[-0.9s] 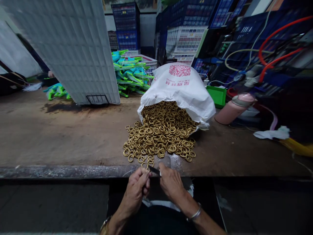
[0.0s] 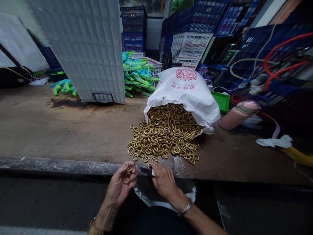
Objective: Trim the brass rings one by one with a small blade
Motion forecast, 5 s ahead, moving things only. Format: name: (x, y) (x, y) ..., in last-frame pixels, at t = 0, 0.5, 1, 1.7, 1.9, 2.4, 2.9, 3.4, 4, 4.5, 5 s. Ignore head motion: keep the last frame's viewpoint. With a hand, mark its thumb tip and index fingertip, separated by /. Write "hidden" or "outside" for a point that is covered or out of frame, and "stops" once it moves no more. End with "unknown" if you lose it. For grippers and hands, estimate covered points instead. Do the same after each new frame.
small dark blade with white handle: (148, 172) (159, 165) (164, 161) (161, 161) (161, 163) (159, 167) (154, 171) (166, 161) (162, 159) (162, 160) (169, 164)
handful of brass rings: (127, 178) (135, 177) hidden hidden hidden hidden hidden hidden (140, 181) hidden hidden
brass ring: (150, 166) (154, 161) (153, 171) (153, 165) (152, 164) (153, 164) (148, 167) (152, 177) hidden hidden hidden
brass ring: hidden hidden hidden hidden hidden hidden hidden hidden (155, 158) (151, 161) (161, 165)
left hand: (129, 165)/(132, 164) (139, 165)/(139, 164) (151, 168)/(149, 174) (155, 167)/(154, 174) (156, 164)/(152, 174) (153, 162)/(151, 168) (152, 167)/(151, 171) (150, 177)/(152, 185) (146, 167)/(146, 172) (152, 165)/(152, 168) (164, 167)/(164, 168)
right hand: (156, 174)/(150, 166) (155, 165)/(154, 167) (155, 166)/(158, 172) (154, 162)/(157, 168) (154, 163)/(156, 167) (160, 169)/(155, 167) (163, 176)/(155, 170) (172, 166)/(166, 162) (160, 160)/(158, 162) (154, 158)/(153, 161) (161, 162)/(163, 168)

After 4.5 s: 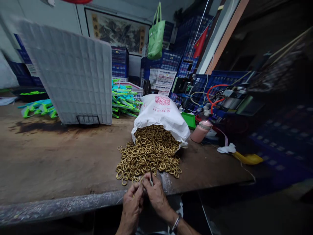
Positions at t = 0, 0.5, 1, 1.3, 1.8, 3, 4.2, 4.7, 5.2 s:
small dark blade with white handle: (152, 178) (159, 182) (162, 170) (163, 169) (153, 182) (160, 164) (153, 179) (162, 171) (153, 175)
brass ring: (142, 181) (151, 183) (156, 177) (155, 178) (150, 179) hidden hidden hidden hidden
brass ring: hidden hidden hidden hidden hidden (155, 172) (150, 175) (150, 177) hidden
left hand: (144, 185)/(144, 189) (154, 185)/(155, 186) (159, 178)/(159, 186) (156, 175)/(155, 185) (154, 177)/(152, 187) (149, 170)/(149, 171) (153, 172)/(152, 180) (151, 177)/(150, 184) (143, 175)/(145, 178)
right hand: (144, 177)/(143, 181) (151, 181)/(153, 187) (157, 175)/(158, 184) (158, 174)/(158, 183) (162, 185)/(155, 180) (155, 165)/(155, 168) (160, 183)/(154, 181) (167, 175)/(162, 173) (158, 177)/(154, 173)

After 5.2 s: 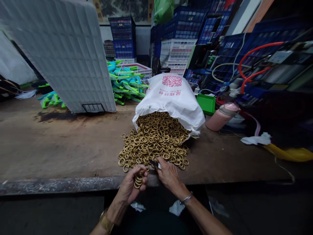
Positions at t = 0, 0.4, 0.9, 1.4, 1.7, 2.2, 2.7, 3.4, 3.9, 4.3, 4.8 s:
small dark blade with white handle: (155, 164) (160, 161) (164, 159) (159, 164) (159, 163) (155, 169) (158, 164) (158, 159) (164, 158) (160, 159) (159, 159)
brass ring: hidden (156, 163) (153, 169) (151, 168) (151, 168) (149, 169) (151, 174) hidden hidden hidden hidden
brass ring: hidden hidden hidden hidden hidden hidden hidden hidden (156, 164) (150, 167) (151, 168)
left hand: (141, 166)/(144, 168) (145, 166)/(144, 170) (149, 170)/(154, 166) (150, 171)/(152, 173) (151, 169)/(151, 175) (151, 167)/(148, 173) (152, 172)/(151, 178) (142, 164)/(145, 166) (148, 165)/(148, 163) (149, 165)/(149, 172) (150, 168)/(152, 173)
right hand: (160, 167)/(157, 163) (160, 163)/(156, 161) (155, 168)/(156, 166) (151, 165)/(155, 170) (152, 165)/(155, 170) (157, 170)/(154, 172) (165, 171)/(160, 167) (159, 161)/(159, 159) (157, 158)/(158, 162) (153, 162)/(154, 166) (151, 161)/(153, 168)

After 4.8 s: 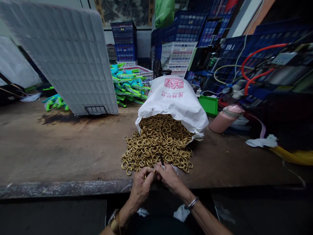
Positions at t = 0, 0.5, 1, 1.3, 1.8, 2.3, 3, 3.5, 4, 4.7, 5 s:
small dark blade with white handle: (162, 163) (162, 164) (162, 164) (165, 169) (155, 174) (167, 165) (161, 166) (166, 165) (165, 167) (163, 167) (163, 167)
brass ring: (155, 171) (154, 171) (154, 172) (155, 169) (149, 174) hidden hidden hidden hidden hidden hidden
brass ring: hidden hidden hidden hidden hidden hidden hidden (161, 164) (159, 171) (155, 169) (154, 170)
left hand: (154, 172)/(157, 177) (155, 171)/(154, 178) (154, 170)/(153, 177) (153, 169)/(152, 176) (153, 172)/(153, 179) (145, 167)/(145, 174) (143, 167)/(147, 170) (147, 168)/(148, 172) (153, 169)/(151, 170) unknown
right hand: (155, 164)/(157, 172) (155, 165)/(157, 171) (156, 164)/(157, 170) (160, 167)/(158, 170) (164, 176)/(156, 173) (169, 167)/(167, 165) (165, 169)/(163, 167) (166, 166)/(163, 166) (161, 168)/(163, 170) (160, 170)/(160, 171) (157, 169)/(159, 171)

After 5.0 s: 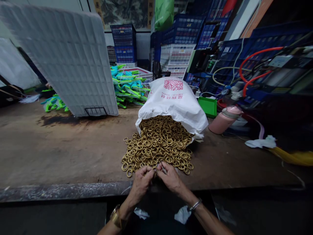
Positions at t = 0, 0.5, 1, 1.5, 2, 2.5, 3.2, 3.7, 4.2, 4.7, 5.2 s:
small dark blade with white handle: (163, 169) (163, 168) (162, 168) (162, 169) (164, 162) (163, 166) (163, 166) (161, 169) (160, 170) (161, 170) (160, 172)
left hand: (154, 171)/(152, 177) (153, 171)/(153, 177) (155, 174)/(156, 179) (155, 172)/(155, 179) (155, 172)/(157, 178) (155, 171)/(154, 178) (153, 169)/(153, 173) (154, 169)/(153, 175) (151, 167)/(150, 172) (151, 170)/(149, 168) (152, 170)/(150, 171)
right hand: (158, 171)/(159, 173) (157, 166)/(158, 169) (156, 167)/(159, 173) (156, 166)/(159, 173) (156, 166)/(159, 174) (158, 165)/(158, 170) (157, 165)/(155, 168) (155, 166)/(158, 174) (153, 170)/(152, 166) (156, 166)/(154, 168) (153, 170)/(153, 173)

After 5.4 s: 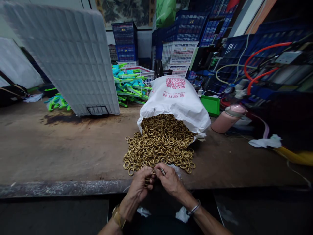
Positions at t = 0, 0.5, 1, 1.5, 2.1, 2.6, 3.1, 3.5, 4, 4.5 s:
small dark blade with white handle: (162, 172) (165, 169) (156, 171) (165, 164) (171, 168) (163, 176) (162, 177) (165, 185) (176, 180) (175, 182)
handful of brass rings: (147, 181) (146, 179) (146, 179) (145, 181) (142, 201) (151, 207) hidden hidden hidden hidden
brass ring: (153, 173) (151, 173) (150, 173) (152, 172) (151, 195) hidden hidden hidden hidden hidden
brass ring: hidden (157, 176) (160, 177) (163, 179) (163, 179) (162, 182) (161, 184) (160, 187) (164, 188) (167, 188)
left hand: (154, 170)/(152, 171) (152, 167)/(148, 168) (150, 167)/(147, 168) (150, 170)/(148, 168) (151, 190)/(150, 189) (157, 196)/(157, 198) (159, 201)/(160, 202) (165, 187)/(164, 190) (166, 191)/(167, 196) (170, 188)/(166, 191)
right hand: (156, 169)/(155, 173) (160, 167)/(157, 168) (166, 171)/(159, 168) (162, 162)/(158, 161) (165, 166)/(164, 170) (164, 179)/(165, 176) (169, 181)/(165, 174) (164, 188)/(160, 189) (167, 184)/(169, 193) (169, 183)/(170, 188)

